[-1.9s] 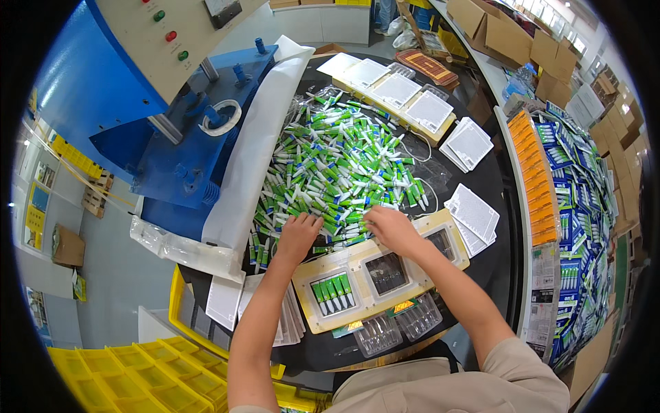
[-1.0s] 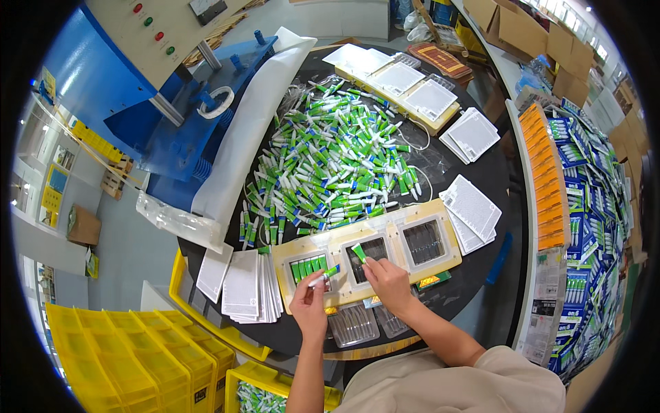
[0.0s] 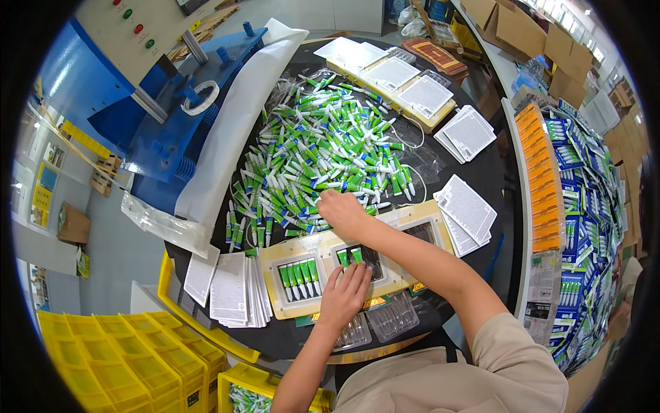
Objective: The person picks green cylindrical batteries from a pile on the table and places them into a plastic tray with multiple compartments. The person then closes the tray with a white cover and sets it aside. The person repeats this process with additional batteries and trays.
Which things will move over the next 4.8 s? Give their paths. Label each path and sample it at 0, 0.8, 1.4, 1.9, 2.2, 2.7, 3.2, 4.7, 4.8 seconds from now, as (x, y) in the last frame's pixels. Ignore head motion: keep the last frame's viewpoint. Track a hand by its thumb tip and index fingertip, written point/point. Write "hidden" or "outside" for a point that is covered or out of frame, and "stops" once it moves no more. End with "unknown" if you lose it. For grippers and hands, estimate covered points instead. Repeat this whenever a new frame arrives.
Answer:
green and white tube: (320, 203) (361, 258) stops
green and white tube: hidden hidden (332, 198) (368, 262) stops
green and white tube: hidden hidden (292, 220) (294, 231) (356, 268) (385, 267) (376, 255) hidden (388, 252)
green and white tube: hidden hidden hidden hidden hidden hidden (376, 197) (440, 224) (444, 243)
left hand: (360, 285)/(366, 268) (364, 287)/(356, 270) (295, 239)/(300, 224) (295, 242)/(292, 232) (354, 270)/(351, 262) (377, 274)/(381, 262) (377, 278)/(381, 261) (404, 246)/(412, 235) (415, 272)/(425, 258)
right hand: (331, 216)/(328, 211) (374, 278)/(363, 267) (344, 213)/(343, 208) (376, 256)/(369, 244) (368, 212)/(369, 208) (365, 208)/(363, 207) (386, 205)/(382, 197) (438, 224)/(436, 214) (445, 251)/(444, 240)

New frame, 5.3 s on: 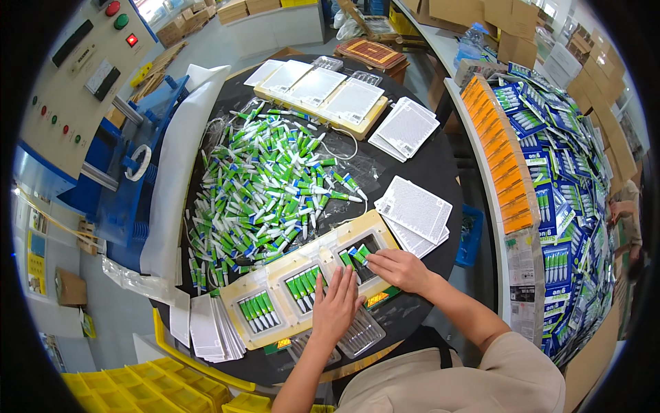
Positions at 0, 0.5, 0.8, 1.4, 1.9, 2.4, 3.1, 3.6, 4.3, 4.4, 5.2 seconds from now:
green and white tube: (345, 197) (345, 197) (345, 197) (345, 197) (369, 187) (368, 253) (374, 249) (374, 249) (374, 249) (374, 249) hidden
green and white tube: hidden hidden hidden hidden (341, 182) (317, 223) (356, 277) (395, 258) (373, 247) (372, 246) hidden
white printed backing card: (415, 208) (415, 208) (415, 208) (415, 208) (415, 208) (415, 208) (415, 208) (415, 208) (415, 208) (415, 208) (380, 249)
right hand: (380, 272)/(371, 262) (365, 275)/(370, 266) (371, 268)/(375, 262) (378, 259)/(371, 250) (375, 194)/(378, 189) (377, 266)/(374, 256) (374, 275)/(379, 261) (402, 265)/(401, 256) (379, 256)/(383, 246) (378, 257)/(379, 246) (414, 274)/(402, 256)

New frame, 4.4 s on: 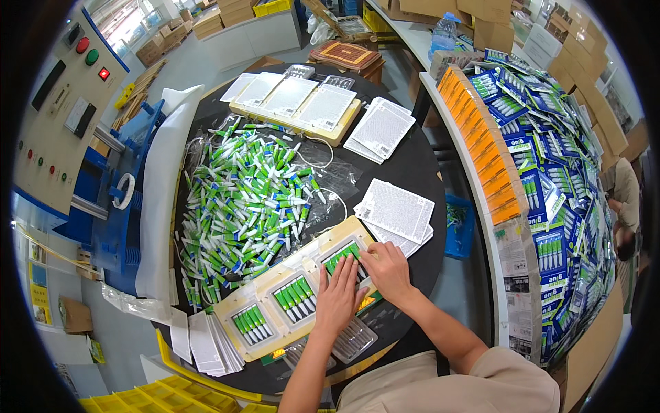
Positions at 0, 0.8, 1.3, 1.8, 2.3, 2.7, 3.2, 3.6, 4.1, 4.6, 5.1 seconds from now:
round black turntable: (297, 219) (297, 219) (297, 219) (297, 219) (297, 219) (297, 219) (297, 219) (297, 219) (273, 223) (265, 225) (274, 230)
white printed backing card: (396, 210) (362, 255) (351, 271) (354, 269) (354, 269) (354, 269) (360, 263) stops
white printed backing card: hidden (395, 219) (395, 219) (394, 222) (309, 295) (305, 299) (308, 296) (305, 297) (305, 297) (305, 297) hidden
white printed backing card: (204, 343) (204, 343) (206, 345) (202, 348) (258, 328) (258, 327) (256, 328) (256, 328) (256, 328) (256, 328) hidden
sealed blister pack with white back: (288, 96) (288, 96) (288, 96) (288, 96) (288, 96) (288, 96) (288, 96) (288, 96) (288, 96) (288, 96) (348, 228)
left hand: (366, 288)/(355, 261) (242, 370)/(220, 355) (242, 365)/(225, 351) (224, 371)/(217, 356) (298, 346)/(287, 332) (301, 349)/(285, 332) (326, 337)/(316, 315) (331, 319)/(310, 296) (246, 379)/(236, 370) (267, 407)/(275, 397) (247, 383)/(251, 369)
right hand: (364, 262)/(363, 250) (400, 275)/(386, 260) (398, 283)/(369, 272) (427, 238)/(414, 223) (324, 326)/(310, 311) (319, 339)/(302, 312) (341, 288)/(329, 265) (329, 268)/(322, 242) (440, 189)/(440, 193) (411, 327)/(409, 332) (370, 280)/(352, 250)

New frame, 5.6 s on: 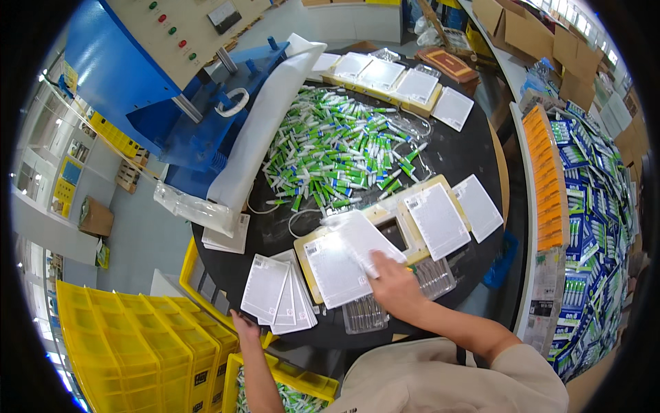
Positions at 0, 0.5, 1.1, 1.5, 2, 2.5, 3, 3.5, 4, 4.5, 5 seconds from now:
round black turntable: (349, 194) (358, 194) (367, 194) (355, 191) stops
sealed blister pack with white back: (368, 244) (341, 250) (390, 229) (383, 219) (590, 256) hidden hidden hidden hidden hidden hidden
sealed blister pack with white back: (334, 271) (323, 279) (427, 222) (430, 214) (595, 253) hidden hidden hidden hidden hidden hidden
sealed blister pack with white back: (437, 220) (437, 220) (443, 241) (446, 233) (592, 264) hidden hidden hidden hidden hidden hidden
clear plastic blister tray: (365, 312) (365, 312) (365, 312) (365, 312) (365, 312) (355, 312) (348, 311) (334, 313) (316, 264) stops
left hand: (228, 306)/(240, 298) (235, 314)/(248, 299) (353, 334)/(350, 322) (272, 316)/(279, 317) (323, 332)/(311, 323) (339, 329)/(339, 324) (340, 324)/(340, 320) (332, 317)/(332, 313) (320, 260)/(318, 256) (317, 275)/(313, 273) (314, 287)/(318, 284)
right hand: (374, 283)/(374, 271) (356, 295)/(352, 277) (415, 270)/(420, 255) (417, 254)/(418, 240) (588, 276)/(591, 270) (591, 283)/(595, 289) (511, 293)/(511, 287) (352, 318)/(329, 305) (378, 266)/(373, 258) (382, 265)/(386, 265) (384, 262)/(384, 263)

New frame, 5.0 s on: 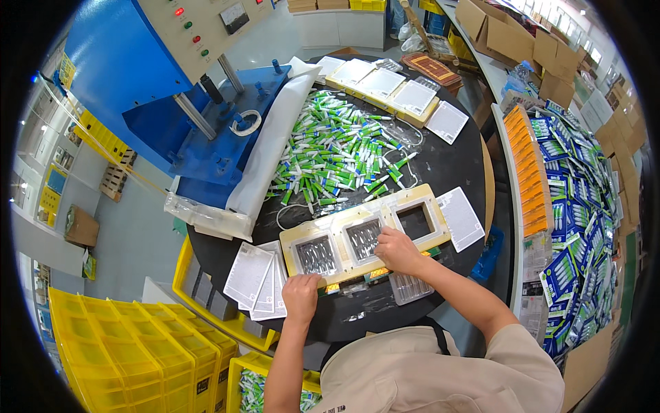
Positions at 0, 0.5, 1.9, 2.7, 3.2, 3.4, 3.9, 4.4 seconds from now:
clear plastic blister tray: hidden hidden (374, 233) (415, 222) stops
clear plastic blister tray: hidden hidden (362, 313) (363, 305) (364, 307) (407, 283) stops
left hand: (314, 282)/(318, 279) (318, 273)/(311, 270) (360, 342)/(362, 333) (369, 331)/(367, 325) (377, 330)/(374, 326) (410, 311)/(411, 304) (414, 312)/(418, 298) (323, 252)/(321, 246)
right hand: (380, 255)/(380, 255) (377, 255)/(381, 251) (368, 262)/(378, 257) (427, 239)/(426, 236) (417, 246)/(419, 241) (412, 243)/(415, 235) (362, 258)/(348, 229) (368, 253)/(355, 237)

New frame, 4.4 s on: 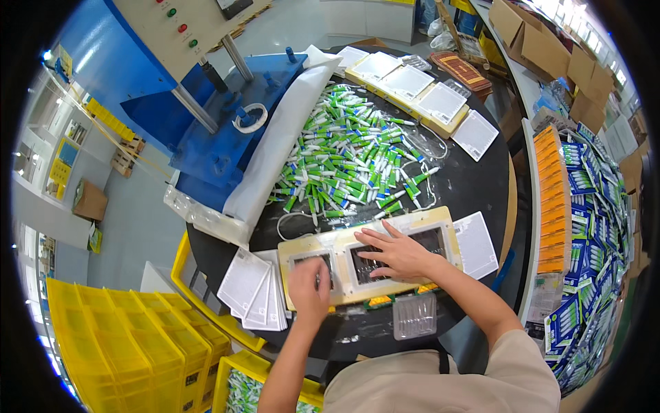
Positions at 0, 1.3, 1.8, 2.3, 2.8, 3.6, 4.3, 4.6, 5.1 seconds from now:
green and white tube: hidden hidden hidden (335, 206) (327, 243) (309, 268) stops
green and white tube: hidden hidden hidden hidden hidden (302, 205) (315, 271) (316, 265) (316, 265)
green and white tube: hidden hidden hidden hidden hidden (352, 201) (326, 266) stops
left hand: (323, 270)/(321, 264) (309, 287)/(302, 271) (310, 292)/(304, 273) (323, 300)/(314, 278) (306, 212)/(300, 209) (305, 218)/(299, 221) (325, 286)/(318, 283) (331, 292)/(325, 274) (298, 201)/(293, 195)
right hand: (371, 275)/(360, 255) (313, 279)/(315, 271) (319, 260)/(320, 252) (342, 214)/(347, 208) (342, 251)/(341, 242) (364, 213)/(365, 207) (342, 288)/(334, 276) (342, 259)/(334, 249) (354, 207)/(354, 199)

